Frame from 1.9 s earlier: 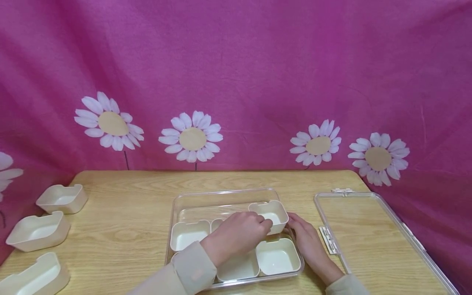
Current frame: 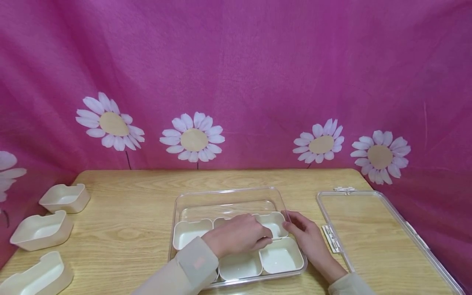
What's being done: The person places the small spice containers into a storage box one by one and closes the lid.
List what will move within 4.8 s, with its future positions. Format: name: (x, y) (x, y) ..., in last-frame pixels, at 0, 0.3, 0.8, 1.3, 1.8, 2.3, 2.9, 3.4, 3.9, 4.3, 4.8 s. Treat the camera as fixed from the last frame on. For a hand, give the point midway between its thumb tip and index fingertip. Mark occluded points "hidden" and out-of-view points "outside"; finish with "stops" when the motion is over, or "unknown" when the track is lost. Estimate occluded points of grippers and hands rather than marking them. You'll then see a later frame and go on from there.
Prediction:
left hand: (266, 239) (266, 240) (263, 238) (258, 228) (227, 216) (195, 214) (172, 217) (150, 224) (126, 235) (100, 256) (90, 252)

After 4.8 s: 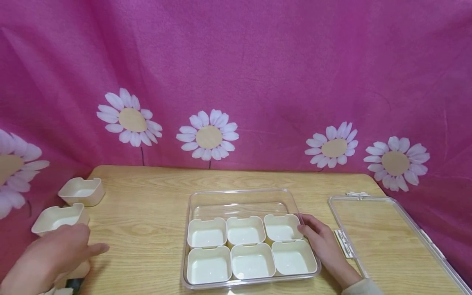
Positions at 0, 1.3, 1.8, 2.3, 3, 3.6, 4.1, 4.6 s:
small cream spice container: (71, 268) (86, 257) (102, 244) (120, 236) (147, 212) (185, 190) (208, 190) (213, 197)
left hand: (107, 244) (118, 248) (127, 241) (137, 236) (155, 217) (191, 196) (212, 198) (215, 204)

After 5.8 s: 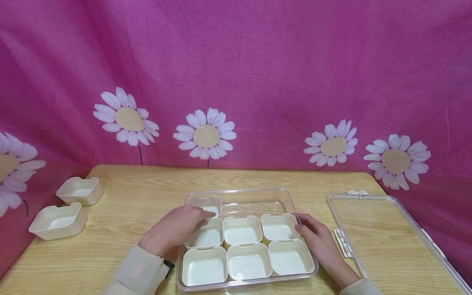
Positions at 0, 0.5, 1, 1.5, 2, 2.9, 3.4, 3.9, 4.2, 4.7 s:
left hand: (214, 216) (214, 214) (214, 214) (214, 215) (214, 215) (215, 215) (209, 200) (177, 192) (148, 192) (108, 197)

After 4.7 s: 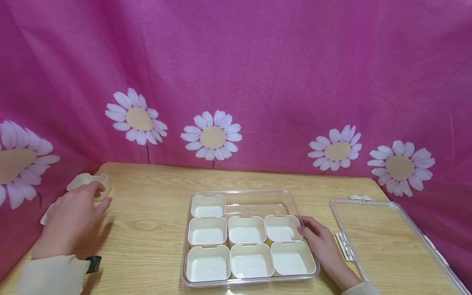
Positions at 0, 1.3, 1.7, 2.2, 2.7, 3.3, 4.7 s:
small cream spice container: (47, 216) (73, 217) (82, 217) (100, 215) (120, 204) (156, 186) (219, 180)
left hand: (117, 194) (100, 216) (107, 216) (119, 206) (136, 200) (169, 190) (225, 188)

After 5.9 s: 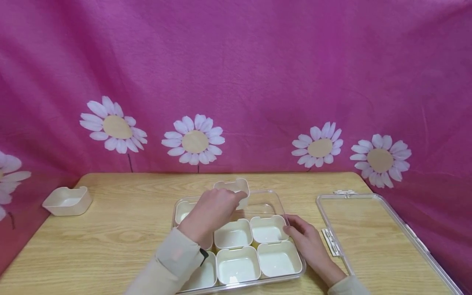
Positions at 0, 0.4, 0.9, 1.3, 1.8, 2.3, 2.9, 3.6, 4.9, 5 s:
small cream spice container: (232, 194) (234, 201) (232, 205) (229, 207) stops
left hand: (245, 204) (243, 205) (241, 209) (238, 214) (240, 216) (240, 218) stops

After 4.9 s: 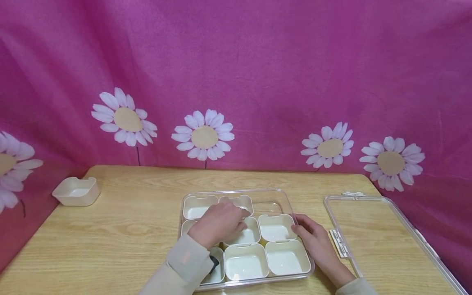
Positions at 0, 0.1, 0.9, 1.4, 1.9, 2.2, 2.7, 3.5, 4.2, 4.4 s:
left hand: (250, 217) (250, 218) (238, 197) (224, 189) (213, 186) (204, 182) (189, 180) (168, 178) (126, 172) (114, 177)

